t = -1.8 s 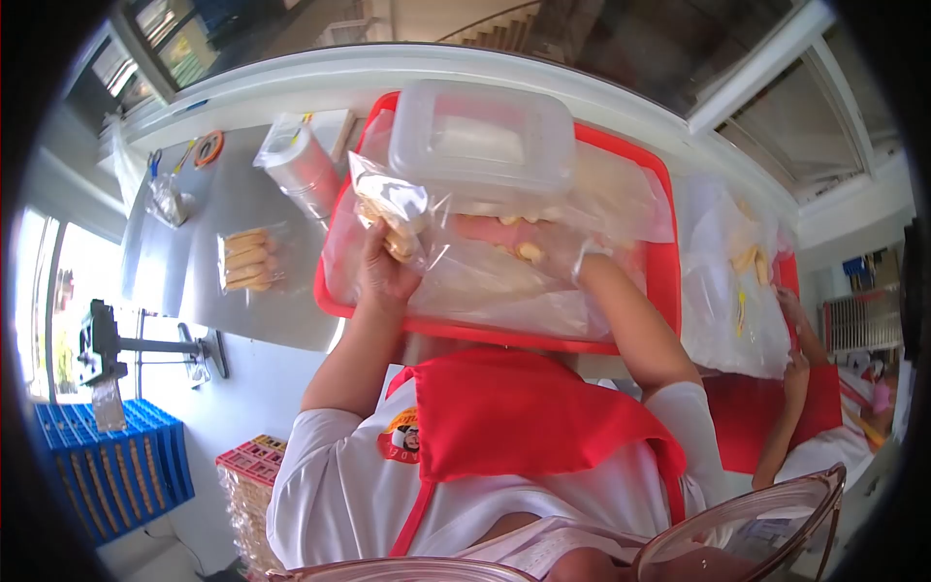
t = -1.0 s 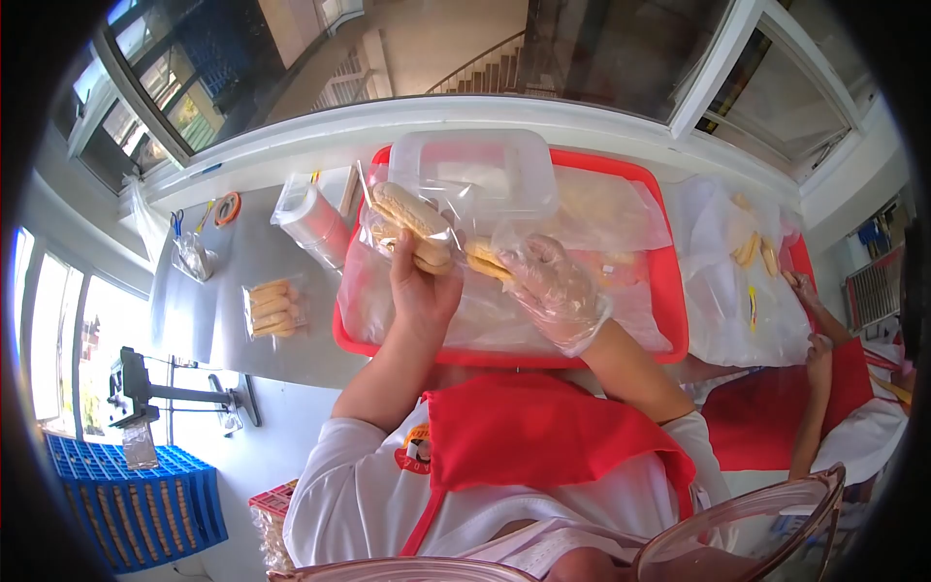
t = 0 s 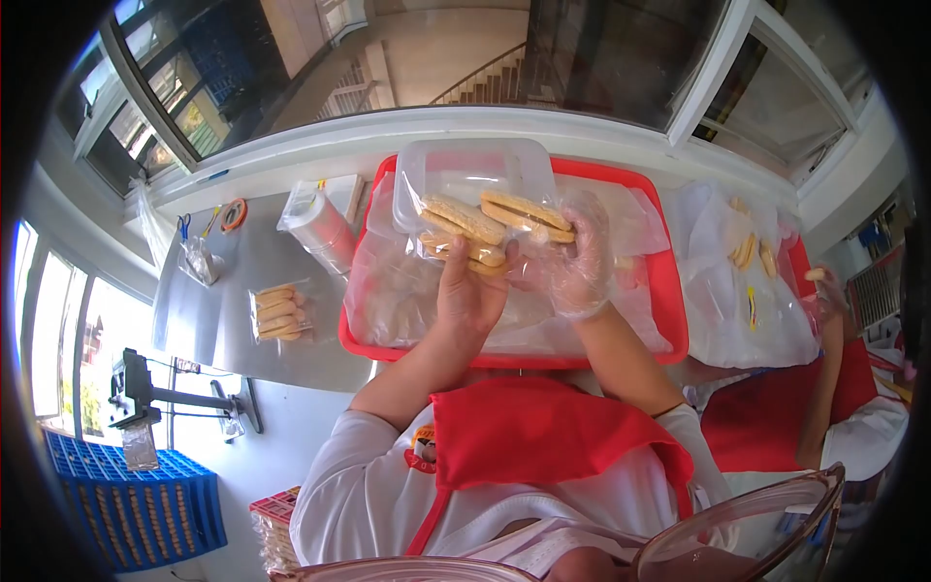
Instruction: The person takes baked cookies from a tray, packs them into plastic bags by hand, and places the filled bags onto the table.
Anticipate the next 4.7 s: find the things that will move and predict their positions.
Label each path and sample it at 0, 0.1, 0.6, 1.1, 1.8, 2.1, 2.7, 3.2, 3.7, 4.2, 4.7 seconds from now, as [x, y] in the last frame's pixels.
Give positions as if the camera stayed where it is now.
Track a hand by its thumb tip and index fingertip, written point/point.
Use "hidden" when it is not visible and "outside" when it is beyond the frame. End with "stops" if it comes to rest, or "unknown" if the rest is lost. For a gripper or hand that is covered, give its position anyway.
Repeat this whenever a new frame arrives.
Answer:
clear plastic cookie bag: [463, 226] [465, 222] [478, 219] [524, 268] [513, 287] [508, 292] [512, 339] [498, 349] [500, 350] [479, 357] [471, 303]
oblong cookie sandwich: [525, 217] [518, 208] [496, 185] [531, 235] [503, 266] [489, 270] [486, 345] [471, 357] [473, 362] hidden hidden
left hand: [458, 238]/[475, 214] [451, 234]/[472, 208] [467, 233]/[479, 208] [444, 250]/[474, 236] [457, 268]/[468, 253] [479, 278]/[470, 261] [500, 307]/[498, 299] [475, 295]/[479, 300] [490, 326]/[490, 325] [472, 315]/[478, 324] [403, 288]/[374, 266]
right hand: [539, 243]/[563, 211] [542, 233]/[560, 203] [532, 214]/[547, 193] [573, 241]/[576, 217] [555, 267]/[547, 255] [552, 268]/[540, 238] [520, 322]/[503, 301] [504, 333]/[489, 314] [509, 339]/[502, 328] [502, 355]/[507, 346] [506, 290]/[504, 291]

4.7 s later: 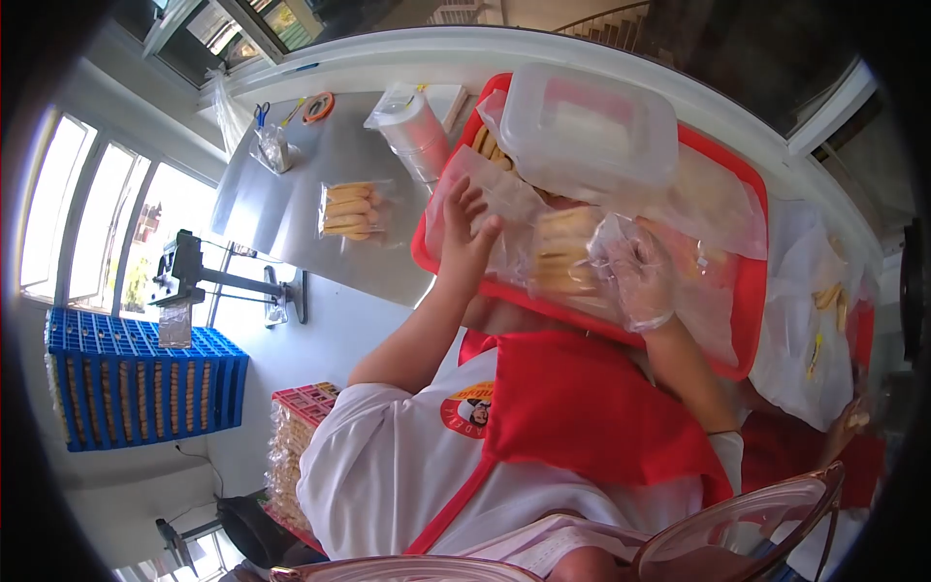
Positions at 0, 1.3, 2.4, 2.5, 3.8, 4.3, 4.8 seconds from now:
clear plastic cookie bag: [570, 250] [352, 206] stops
clear plastic cookie bag: hidden hidden hidden [822, 305] [699, 250] [612, 249] [651, 224]
translucent white liner sheet: [560, 269] [560, 269] [560, 269] [560, 269] [587, 270] [586, 282] [586, 282]
left hand: [498, 214]/[468, 182] [319, 186]/[283, 177] [560, 252]/[568, 231] [565, 247]/[573, 226] [539, 206]/[538, 214] [591, 241]/[598, 244] [595, 240]/[599, 246]
right hand: [610, 247]/[606, 248] [690, 264]/[682, 247] [798, 313]/[806, 322] [808, 295]/[813, 302] [704, 249]/[719, 246] [613, 265]/[606, 240] [693, 225]/[693, 226]

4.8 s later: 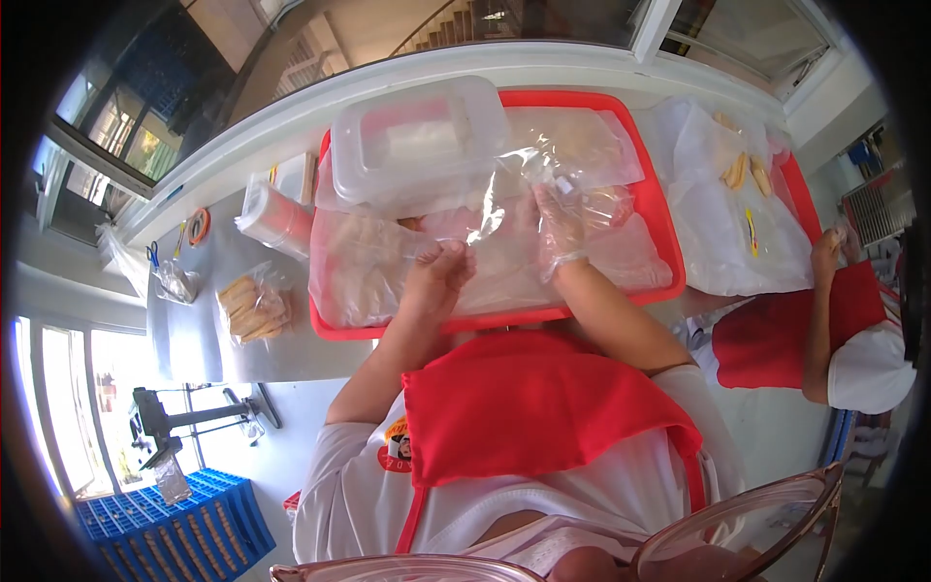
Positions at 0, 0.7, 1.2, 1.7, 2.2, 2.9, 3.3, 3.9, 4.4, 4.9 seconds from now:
clear plastic cookie bag: [502, 204] [482, 240] [492, 236] [493, 244] [493, 251] [407, 262] [407, 246] [410, 245] [437, 228] [534, 233]
oblong cookie sandwich: hidden hidden hidden hidden hidden hidden hidden [521, 220] [527, 220] [555, 192]
translucent white liner sheet: [487, 276] [487, 276] [487, 276] [490, 279] [483, 310] [470, 323] [471, 309] [477, 315] [480, 305] [490, 307]
left hand: [455, 246]/[461, 249] [459, 263]/[453, 263] [452, 269]/[473, 258] [419, 257]/[425, 224] [451, 257]/[463, 226] [407, 298]/[386, 264] [397, 290]/[369, 259] [403, 294]/[381, 257] [414, 259]/[417, 227] [498, 225]/[518, 206]
right hand: [545, 182]/[547, 182] [503, 234]/[505, 235] [509, 227]/[514, 236] [531, 257]/[522, 243] [539, 299]/[534, 301] [490, 278]/[483, 277] [543, 224]/[531, 207] [537, 234]/[520, 200] [536, 228]/[529, 201] [575, 215]/[570, 190]

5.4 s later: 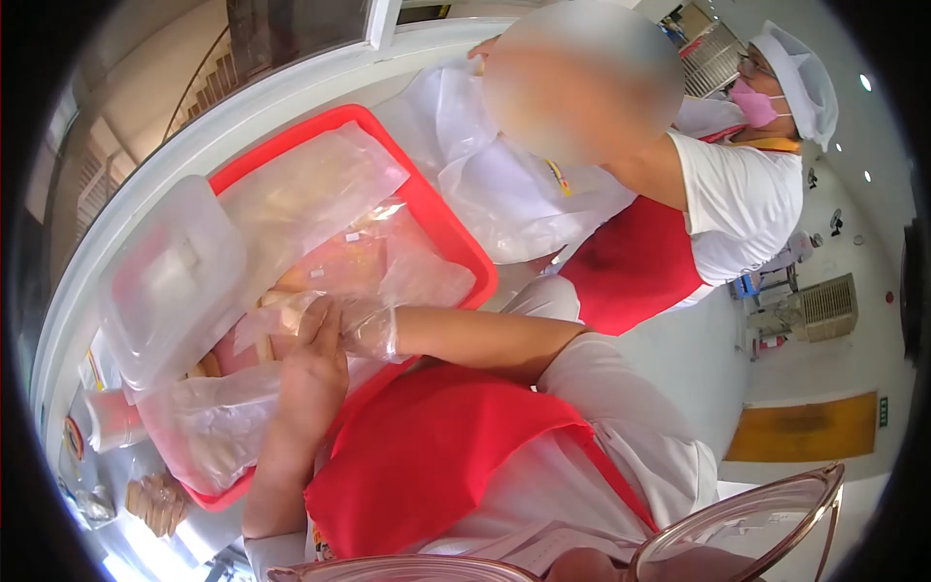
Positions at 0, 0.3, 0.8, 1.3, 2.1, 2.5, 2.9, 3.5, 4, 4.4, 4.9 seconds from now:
clear plastic cookie bag: [313, 316] [336, 314] [275, 355] [219, 422] [222, 426] [214, 408] [218, 380] [244, 352] [251, 358] [251, 359] [223, 372]
oblong cookie sandwich: [295, 308] [278, 325] [247, 357] [208, 425] [208, 422] [195, 439] [216, 389] [248, 379] [248, 373] [259, 379] [274, 386]
oblong cookie sandwich: hidden hidden hidden hidden [288, 342] [281, 324] [272, 341] [237, 353] [249, 350] [254, 358] [262, 368]
left hand: [334, 346]/[340, 308] [355, 342]/[366, 308] [240, 356]/[235, 324] [182, 427]/[184, 383] [190, 408]/[196, 372] [176, 423]/[183, 385] [186, 406]/[189, 364] [231, 365]/[232, 345] [233, 371]/[240, 346] [231, 376]/[241, 346] [213, 411]/[231, 358]
right hand: [320, 333]/[301, 323] [317, 330]/[302, 316] [287, 372]/[259, 345] [313, 340]/[304, 345] [298, 336]/[294, 340] [284, 325]/[278, 322] [303, 363]/[283, 328] [273, 362]/[239, 337] [278, 357]/[256, 340] [288, 359]/[254, 343] [276, 366]/[271, 350]

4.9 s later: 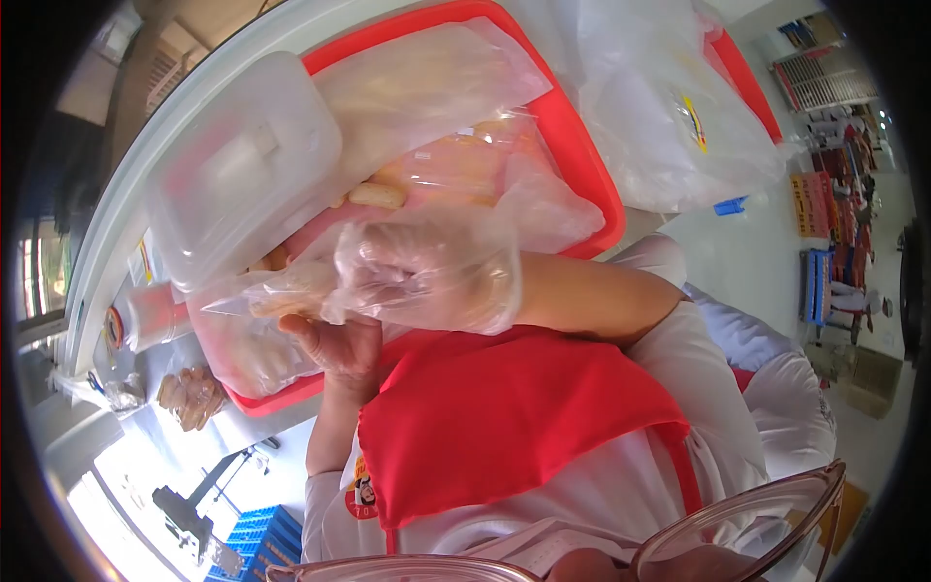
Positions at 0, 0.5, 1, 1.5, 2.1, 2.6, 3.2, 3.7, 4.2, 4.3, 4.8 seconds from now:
clear plastic cookie bag: [291, 291] [359, 304] [397, 305] [407, 324] [411, 332] [342, 340] [239, 366] [236, 363] [238, 363] stops
oblong cookie sandwich: [354, 310] [378, 328] [402, 335] [409, 349] [407, 361] [345, 373] [267, 380] [259, 381] [263, 381] [259, 380] [265, 374]
oblong cookie sandwich: [342, 288] [353, 306] [377, 311] [392, 328] [395, 337] [324, 345] [234, 359] stops
left hand: [271, 328]/[304, 266] [310, 324]/[339, 291] [325, 295]/[363, 273] [333, 308]/[363, 278] [326, 327]/[358, 282] [294, 366]/[299, 311] [224, 378]/[224, 347] [215, 365]/[215, 336] [219, 367]/[218, 334] [217, 366]/[216, 333] [221, 365]/[222, 341]
right hand: [367, 300]/[365, 280] [395, 305]/[384, 288] [442, 313]/[390, 299] [453, 338]/[397, 316] [449, 351]/[404, 324] [413, 244]/[399, 244] [367, 260]/[341, 246] [366, 270]/[349, 254] [351, 245]/[345, 222] [360, 225]/[355, 205] [411, 265]/[408, 256]

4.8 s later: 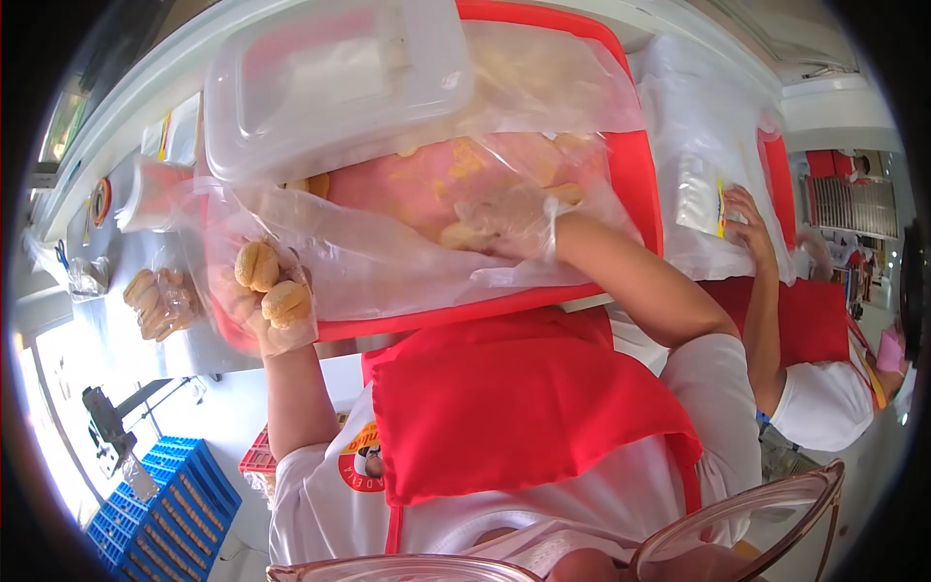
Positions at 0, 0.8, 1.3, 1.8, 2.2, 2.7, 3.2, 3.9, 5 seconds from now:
clear plastic cookie bag: [265, 276] [412, 242] [442, 241] [449, 238] [432, 232] [416, 235] [423, 249] [421, 254] [145, 308]
oblong cookie sandwich: [287, 303] [390, 267] [446, 284] [449, 279] [435, 273] [429, 272] [434, 279] [438, 282] hidden
oblong cookie sandwich: [258, 266] [376, 237] [426, 250] [430, 249] [413, 241] [407, 240] [417, 252] hidden hidden
oblong cookie sandwich: [468, 236] [507, 219] [464, 195] [453, 197] [442, 186] [407, 197] [404, 220] [396, 243] hidden
left hand: [235, 276]/[248, 247] [303, 230]/[340, 214] [400, 270]/[389, 195] [422, 262]/[392, 197] [332, 220]/[366, 190] [320, 217]/[353, 184] [369, 240]/[372, 210] [409, 266]/[377, 221] [115, 309]/[102, 301]
right hand: [479, 241]/[474, 231] [545, 237]/[532, 186] [523, 200]/[517, 168] [509, 188]/[511, 164] [500, 201]/[499, 174] [479, 226]/[467, 194] [477, 203]/[464, 191] [452, 230]/[452, 204] [516, 174]/[508, 151]

